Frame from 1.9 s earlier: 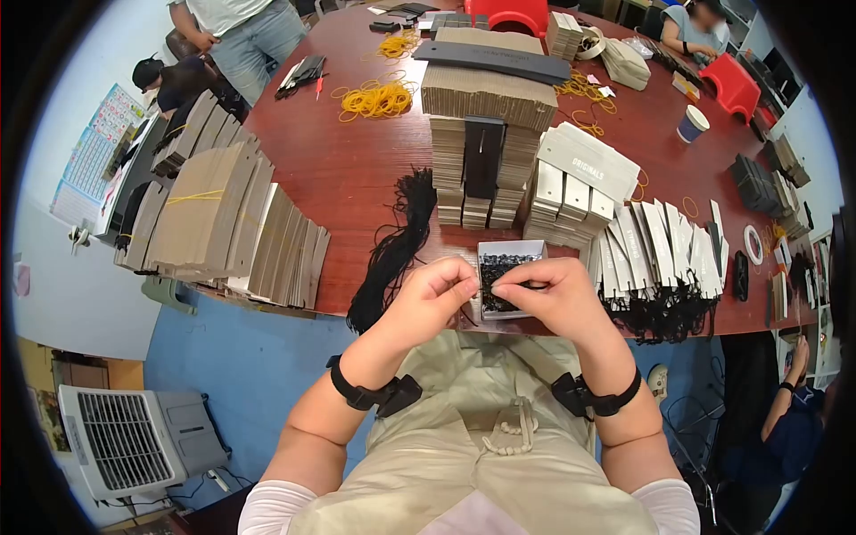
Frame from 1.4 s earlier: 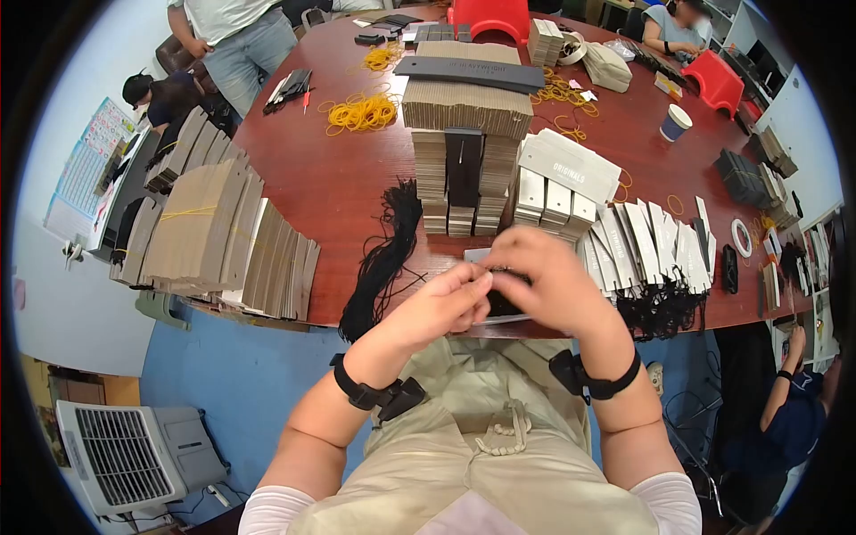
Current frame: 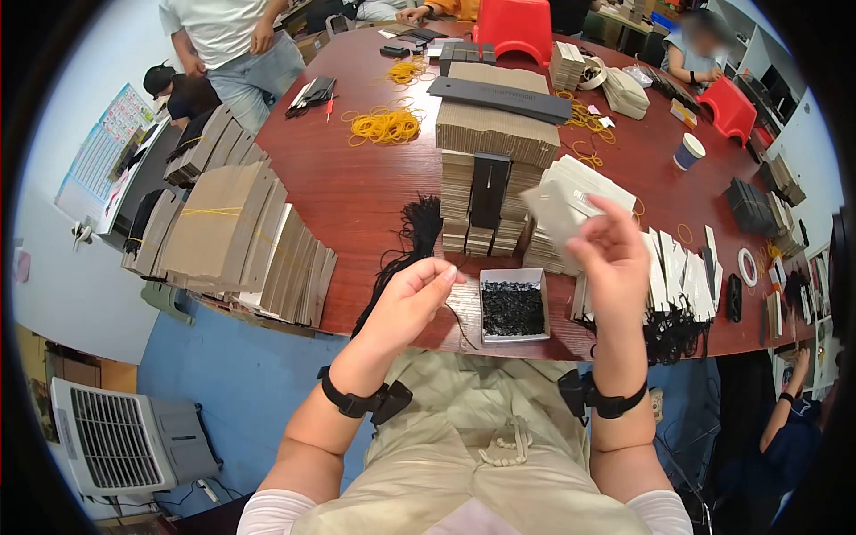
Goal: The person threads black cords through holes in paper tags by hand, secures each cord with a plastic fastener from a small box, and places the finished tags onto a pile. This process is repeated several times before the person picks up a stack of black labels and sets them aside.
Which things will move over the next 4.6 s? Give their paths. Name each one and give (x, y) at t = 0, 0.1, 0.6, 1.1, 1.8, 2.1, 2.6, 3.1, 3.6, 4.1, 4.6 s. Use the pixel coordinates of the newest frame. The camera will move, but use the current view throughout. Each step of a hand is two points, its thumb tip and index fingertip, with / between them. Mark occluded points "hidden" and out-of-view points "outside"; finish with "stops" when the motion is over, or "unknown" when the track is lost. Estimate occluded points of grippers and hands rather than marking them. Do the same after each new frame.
white paper hang tag: (559, 221) (513, 216) (498, 205) (492, 198) (493, 237) (480, 256) (454, 261) (463, 266) (460, 290) (457, 317) (436, 313)
black cord: (461, 274) (473, 273) (485, 198) (478, 193) (475, 209) (462, 246) (469, 225) (480, 248) (480, 284) (506, 294) (472, 305)
left hand: (452, 272)/(462, 283) (467, 268)/(477, 277) (469, 211)/(480, 223) (469, 208)/(474, 215) (455, 241)/(463, 245) (453, 256)/(463, 262) (447, 271)/(457, 276) (439, 281)/(444, 267) (446, 291)/(468, 275) (483, 338)/(492, 292) (463, 328)/(468, 288)
right hand: (572, 238)/(587, 200) (530, 235)/(535, 211) (503, 220)/(511, 215) (487, 204)/(513, 196) (488, 238)/(497, 212) (476, 251)/(481, 239) (486, 207)/(480, 204) (533, 210)/(508, 190) (496, 286)/(482, 242) (499, 303)/(487, 302) (519, 274)/(508, 270)

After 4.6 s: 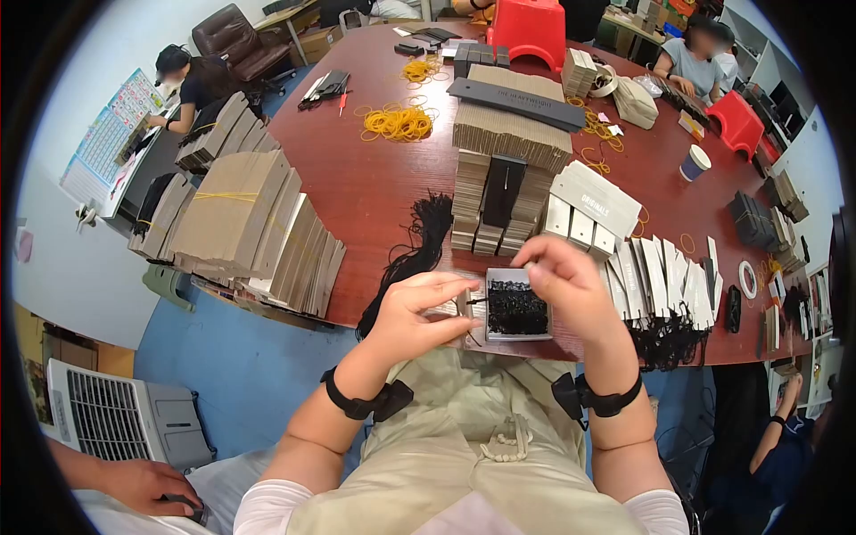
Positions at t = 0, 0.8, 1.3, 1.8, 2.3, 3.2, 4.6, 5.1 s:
white paper hang tag: (445, 306) (548, 284) (678, 272) hidden hidden hidden hidden hidden
black cord: (481, 300) (610, 317) hidden hidden hidden hidden hidden hidden
black cord: hidden hidden hidden hidden (344, 247) (495, 282) stops
left hand: (471, 323)/(478, 284) (479, 311)/(476, 279) (469, 321)/(465, 318) (487, 298)/(485, 296) (321, 236)/(343, 255) (497, 301)/(493, 272) (484, 285)/(486, 282) (484, 288)/(487, 287)
right hand: (529, 271)/(518, 267) (599, 295)/(600, 300) (678, 296)/(683, 295) (521, 283)/(515, 280) (514, 320)/(513, 322) (524, 278)/(512, 272) (523, 307)/(523, 301) (527, 301)/(529, 294)

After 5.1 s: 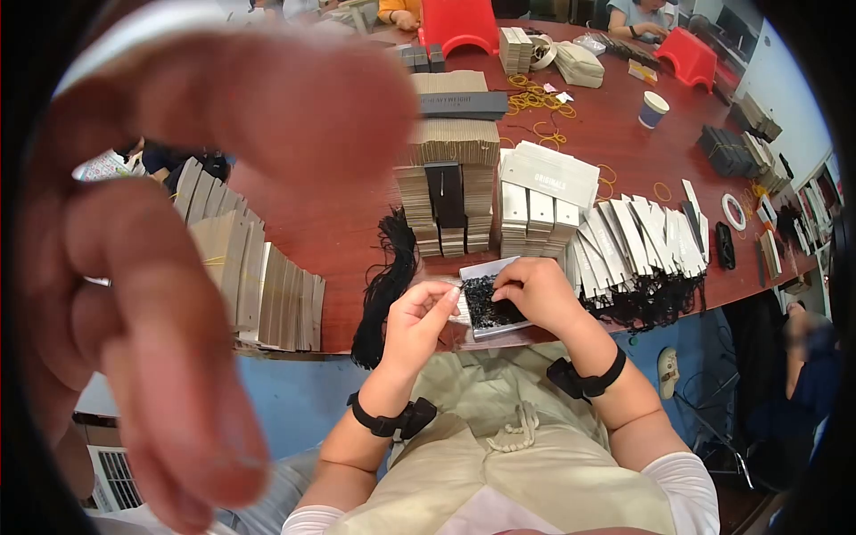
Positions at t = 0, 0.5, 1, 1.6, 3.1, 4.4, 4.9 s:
black cord: (457, 285) (463, 287) (459, 288) (465, 284) (468, 284) (461, 319) (475, 287)
small black plastic fastener: hidden hidden hidden (482, 281) (476, 282) (470, 320) (467, 302)
left hand: (451, 293)/(455, 290) (456, 296)/(460, 292) (453, 297)/(456, 292) (454, 296)/(458, 290) (457, 296)/(460, 286) (452, 323)/(445, 319) (457, 303)/(458, 304)
right hand: (500, 293)/(501, 286) (499, 283)/(500, 276) (496, 295)/(496, 285) (488, 282)/(486, 275) (488, 279)/(483, 278) (477, 315)/(476, 308) (471, 304)/(473, 302)

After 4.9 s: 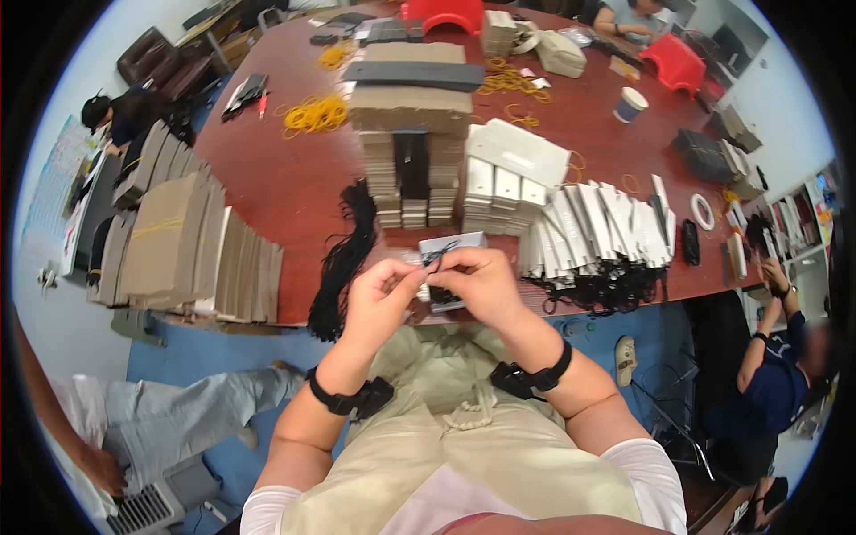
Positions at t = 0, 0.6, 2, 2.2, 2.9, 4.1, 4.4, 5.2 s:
white paper hang tag: (518, 158) (518, 158) (518, 158) (518, 158) (518, 158) (503, 149) (522, 149) (419, 171)
black cord: (436, 259) (429, 276) (442, 255) (439, 249) (423, 274) (429, 261) (406, 250) (408, 162)
left hand: (416, 275)/(418, 276) (419, 278)/(418, 276) (416, 264)/(423, 267) (409, 265)/(415, 270) (415, 276)/(417, 281) (419, 251)/(431, 270) (404, 259)/(413, 264) (406, 173)/(413, 185)
right hand: (431, 277)/(433, 274) (433, 270)/(437, 273) (432, 271)/(442, 270) (452, 254)/(465, 234) (438, 281)/(436, 279) (517, 166)/(525, 144) (524, 173)/(529, 165) (419, 187)/(443, 167)

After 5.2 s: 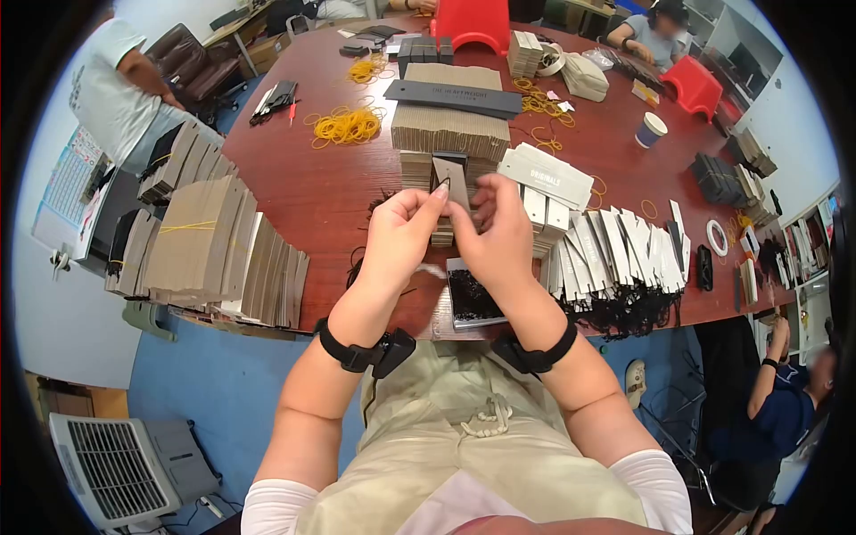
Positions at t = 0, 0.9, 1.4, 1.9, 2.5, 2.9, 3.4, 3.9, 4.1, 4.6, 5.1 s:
white paper hang tag: (452, 191) (464, 189) (457, 212) (442, 253) (436, 282) (432, 299) (421, 302) (436, 294) (434, 300) (514, 298) (578, 252)
black cord: (444, 183) (430, 208) (426, 223) (437, 221) (434, 273) (447, 269) (491, 286) (467, 315) (465, 294) (558, 285) (597, 293)
left hand: (442, 193)/(448, 205) (425, 239)/(421, 242) (408, 250)/(421, 255) (419, 273)/(430, 280) (405, 268)/(407, 257) (452, 307)/(453, 275) (445, 311)/(438, 271) (449, 303)/(448, 272) (458, 313)/(459, 278) (417, 293)/(413, 279) (410, 292)/(405, 288)
right hand: (453, 208)/(477, 190) (475, 199)/(486, 187) (453, 231)/(456, 192) (446, 202)/(440, 211) (458, 262)/(446, 228) (454, 272)/(445, 264) (547, 267)/(532, 258) (485, 319)/(487, 334) (479, 290)/(485, 298) (533, 289)/(540, 283) (576, 283)/(589, 274)

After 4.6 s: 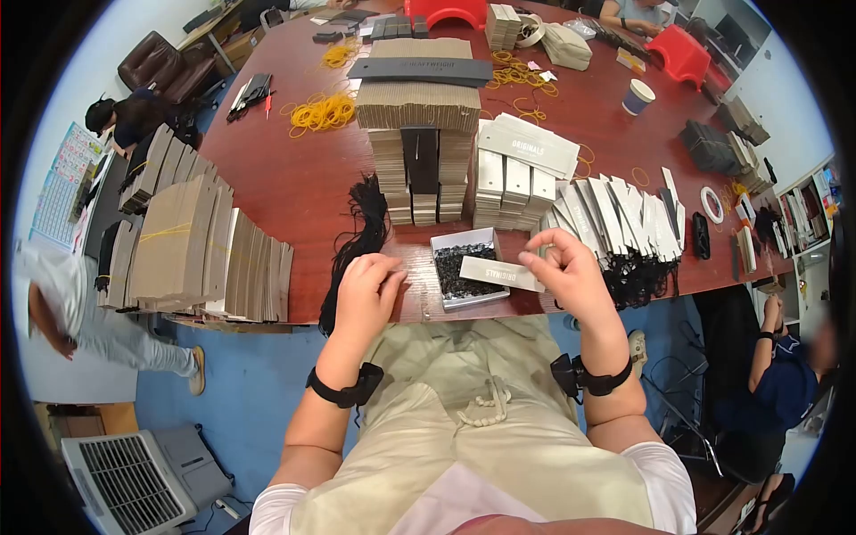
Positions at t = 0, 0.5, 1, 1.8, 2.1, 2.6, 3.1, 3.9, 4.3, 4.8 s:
white paper hang tag: (502, 274) (567, 223) (588, 218) hidden hidden hidden hidden hidden hidden hidden
black cord: (547, 258) (589, 265) hidden hidden hidden hidden hidden hidden hidden hidden
black cord: hidden (396, 274) (425, 266) (459, 250) (447, 256) (452, 248) (440, 252) (425, 247) (435, 251) (433, 256)
left hand: (401, 275)/(396, 262) (395, 275)/(389, 271) (416, 274)/(411, 272) (399, 286)/(412, 255) (433, 265)/(441, 256) (442, 278)/(444, 268) (433, 264)/(439, 251) (412, 260)/(419, 257) (422, 270)/(425, 265) (422, 273)/(423, 268)
right hand: (521, 264)/(528, 257) (566, 255)/(580, 245) (525, 250)/(524, 233) (509, 241)/(500, 231) (465, 265)/(457, 249) (466, 250)/(452, 248) (446, 246)/(434, 238) (461, 259)/(457, 254) (453, 255)/(450, 255) (459, 260)/(455, 253)

